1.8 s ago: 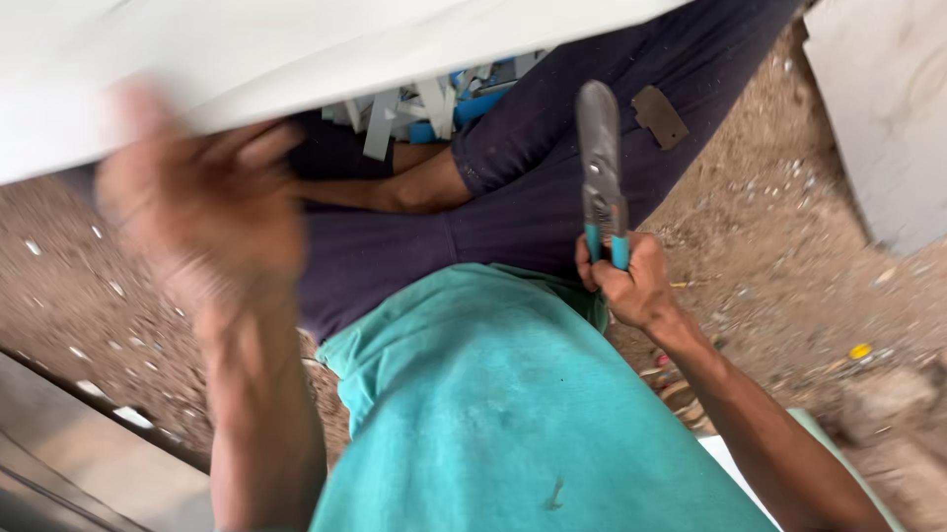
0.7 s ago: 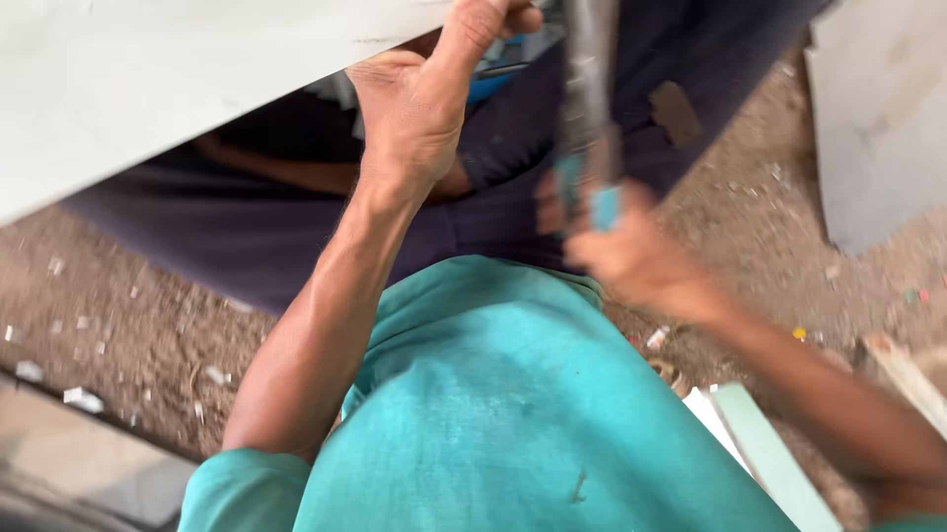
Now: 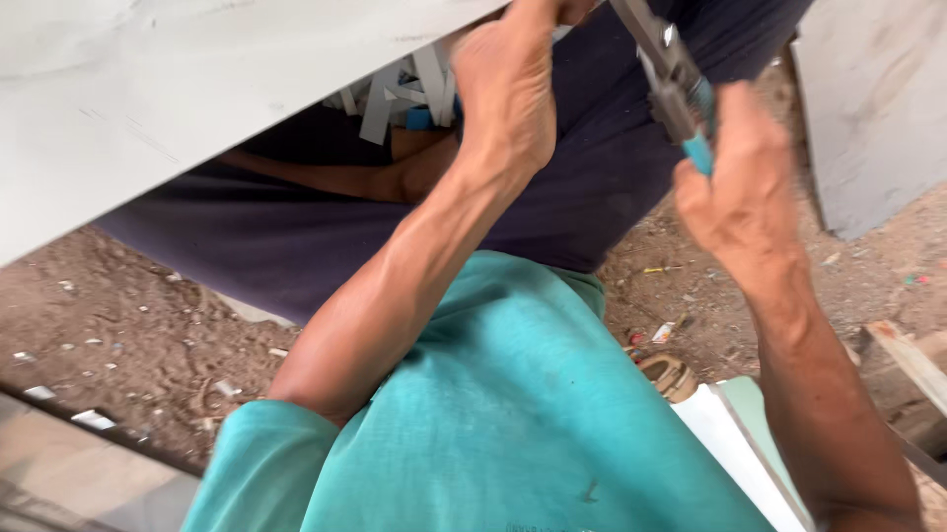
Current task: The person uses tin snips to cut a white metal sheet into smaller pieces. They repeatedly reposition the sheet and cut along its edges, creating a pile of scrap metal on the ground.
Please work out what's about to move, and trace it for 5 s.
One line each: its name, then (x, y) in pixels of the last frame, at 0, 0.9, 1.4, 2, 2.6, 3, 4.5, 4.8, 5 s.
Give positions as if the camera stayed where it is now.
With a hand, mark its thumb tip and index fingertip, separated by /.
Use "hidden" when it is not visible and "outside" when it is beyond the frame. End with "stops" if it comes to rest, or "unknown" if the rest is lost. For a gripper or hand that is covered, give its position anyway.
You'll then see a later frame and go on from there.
teal-handled tin snips: (666, 71) (482, 152) (282, 86) (393, 65) (426, 71) (508, 164) (503, 257) stops
white metal sheet: (170, 81) outside (18, 70) outside (13, 130) outside (212, 6) outside outside
left hand: outside (173, 50)/(192, 8) outside/(29, 90) (164, 58)/(182, 36) outside outside (390, 52)/(411, 118) (396, 51)/(412, 96) (390, 46)/(411, 94)
right hand: (692, 156)/(698, 156) (538, 215)/(511, 200) (403, 158)/(374, 135) (445, 178)/(416, 151) (403, 175)/(411, 176) (551, 221)/(564, 212) outside/(588, 11) (537, 68)/(532, 83) (504, 133)/(506, 141)

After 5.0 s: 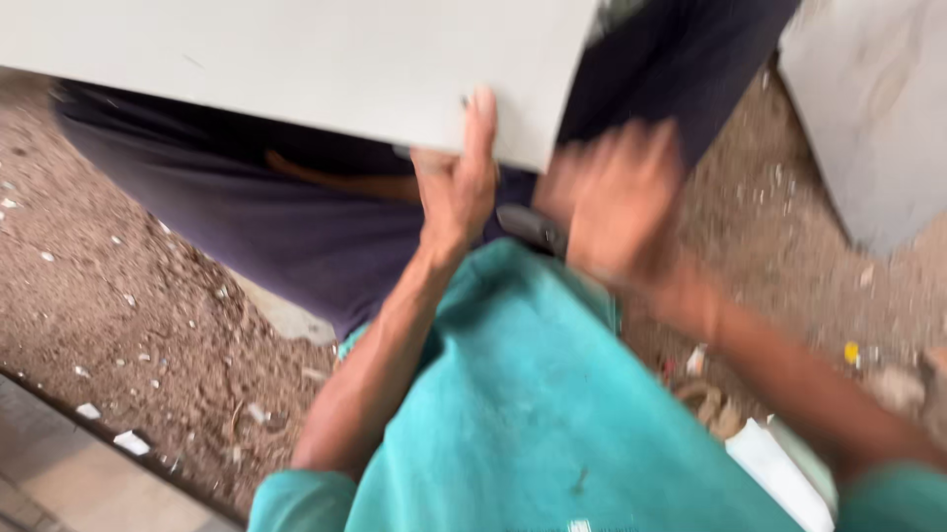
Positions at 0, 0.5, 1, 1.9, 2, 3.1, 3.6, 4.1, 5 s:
teal-handled tin snips: (539, 231) (539, 231) (539, 231) (729, 164) (726, 153) (479, 210) (285, 184) (283, 174) (227, 142)
white metal sheet: (340, 62) (350, 82) (379, 92) (500, 23) (511, 28) hidden (236, 76) (236, 81) (189, 50)
small brown metal template: hidden hidden (657, 177) (564, 113) (555, 106) stops
left hand: (485, 99)/(499, 134) (496, 106)/(505, 154) (438, 110)/(447, 129) (710, 68)/(699, 65) (710, 73)/(700, 68) unknown
right hand: (588, 150)/(586, 158) (644, 8)/(659, 46) (629, 232)/(631, 203) (684, 282)/(646, 238) (680, 271)/(644, 231) (576, 242)/(548, 225) (437, 219)/(408, 194) (428, 202)/(415, 199) (381, 174)/(384, 175)

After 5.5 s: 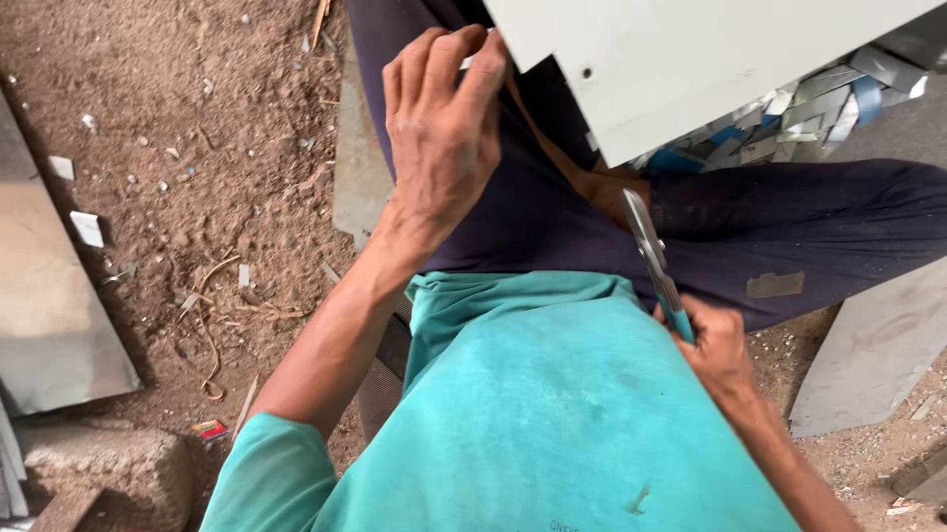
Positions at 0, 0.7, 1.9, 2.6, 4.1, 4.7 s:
teal-handled tin snips: (654, 263) (679, 232) (669, 253) (657, 290) (641, 204) (629, 313)
white metal sheet: (695, 56) (631, 50) (682, 103) (839, 180) (656, 137) (636, 59)
small white metal offcut: hidden hidden hidden hidden (637, 152) (676, 161)
left hand: (490, 84)/(496, 42) (499, 107)/(507, 93) (715, 164)/(699, 164) (885, 276)/(873, 265) (629, 154)/(628, 131) (672, 143)/(643, 116)
right hand: (656, 324)/(658, 322) (694, 294)/(663, 264) (691, 339)/(670, 304) (717, 357)/(714, 330) (686, 285)/(671, 277) (678, 388)/(678, 387)

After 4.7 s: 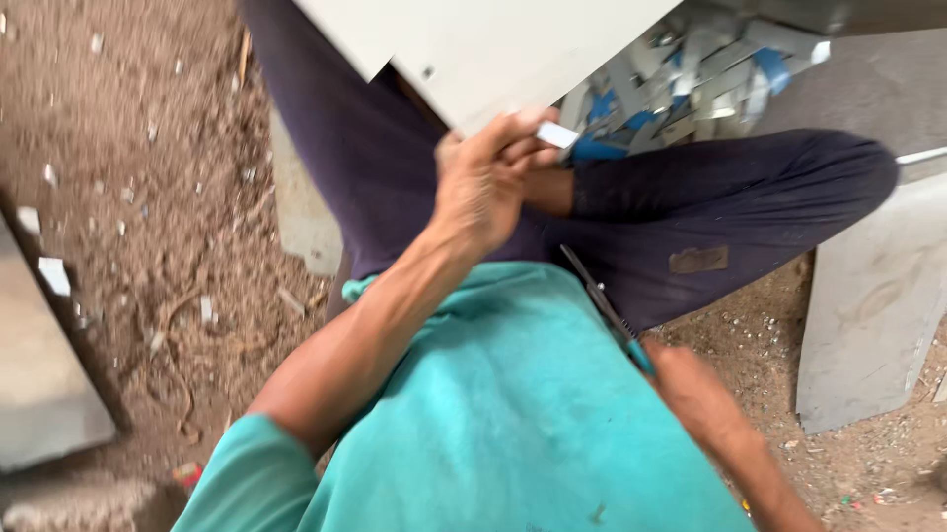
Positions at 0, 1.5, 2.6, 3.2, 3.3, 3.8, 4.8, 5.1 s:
teal-handled tin snips: (607, 307) (574, 338) (574, 338) (574, 338) (574, 338) (574, 338) (574, 338) (609, 324)
white metal sheet: hidden outside (754, 138) (756, 160) (770, 157) (753, 163) (769, 189) (910, 276)
small brown metal template: (698, 260) (698, 260) hidden (851, 359) hidden hidden hidden (735, 282)
left hand: (541, 116)/(525, 100) outside (785, 284)/(897, 271) (749, 274)/(926, 285) (758, 270)/(935, 286) (790, 258)/(914, 284) (802, 368)/(839, 342) (828, 232)/(813, 222)
right hand: (635, 365)/(638, 366) (853, 372)/(833, 347) (790, 354)/(805, 348) (890, 341)/(902, 338) (867, 327)/(882, 322) (924, 370)/(910, 365) (785, 367)/(816, 356) (659, 390)/(677, 372)

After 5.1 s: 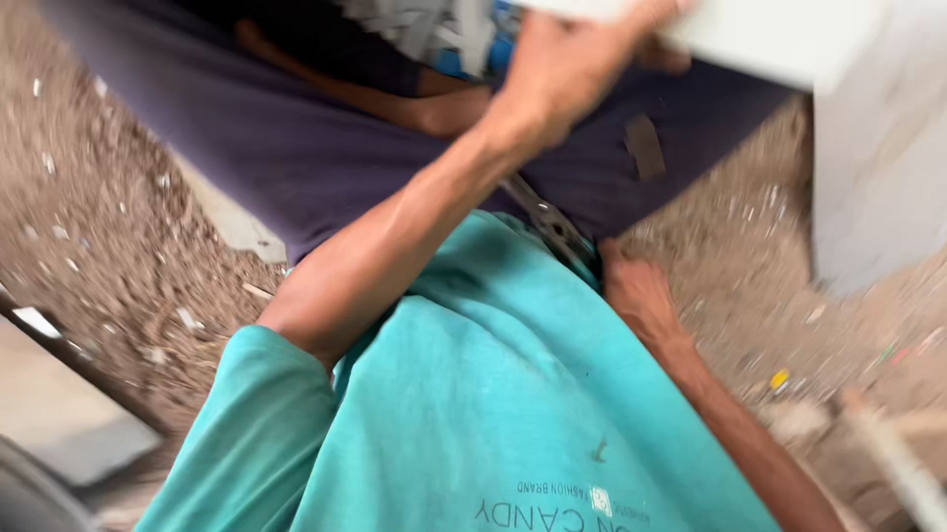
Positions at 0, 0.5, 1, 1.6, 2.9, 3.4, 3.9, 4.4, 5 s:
teal-handled tin snips: (553, 229) (584, 143) (525, 95) (618, 146) (615, 139) (607, 109) (607, 123) (589, 103) (665, 201)
white metal sheet: (747, 33) (211, 59) (101, 75) outside outside outside outside outside outside
left hand: (655, 18)/(650, 12) (244, 108)/(241, 62) (217, 114)/(240, 92) (463, 28)/(475, 28) (561, 43)/(562, 50) (546, 54)/(545, 54) outside outside outside
right hand: (587, 287)/(604, 260) (568, 239)/(534, 202) (486, 174)/(465, 158) (578, 239)/(547, 190) (544, 174)/(535, 170) (549, 141)/(545, 132) (584, 192)/(570, 128) (586, 161)/(575, 135) (650, 248)/(630, 232)

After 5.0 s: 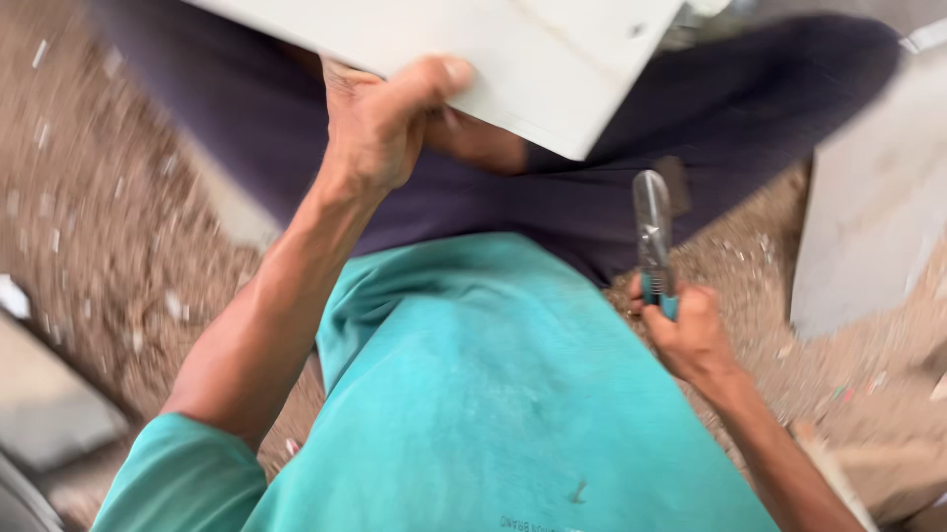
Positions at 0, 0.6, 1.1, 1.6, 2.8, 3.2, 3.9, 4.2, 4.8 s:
teal-handled tin snips: (654, 248) (534, 122) (521, 117) (619, 185) (625, 193) (574, 146) (555, 159) (581, 139) (659, 197)
white metal sheet: (488, 52) (421, 26) (427, 39) (447, 50) outside (235, 16) (249, 8) (299, 6) (311, 35)
narrow white metal offcut: hidden (401, 74) (408, 90) (420, 110) hidden hidden hidden hidden hidden
left hand: (467, 59)/(467, 48) (419, 96)/(384, 32) (428, 115)/(402, 43) (415, 120)/(413, 80) outside/(289, 2) (446, 13)/(476, 33) (540, 43)/(556, 36) (595, 46)/(607, 59) (647, 67)/(632, 64)
right hand: (647, 303)/(629, 284) (589, 203)/(550, 160) (576, 189)/(565, 180) (632, 249)/(621, 246) (604, 260)/(587, 249) (590, 233)/(566, 206) (511, 246)/(504, 203) (510, 215)/(511, 194) (610, 265)/(602, 249)

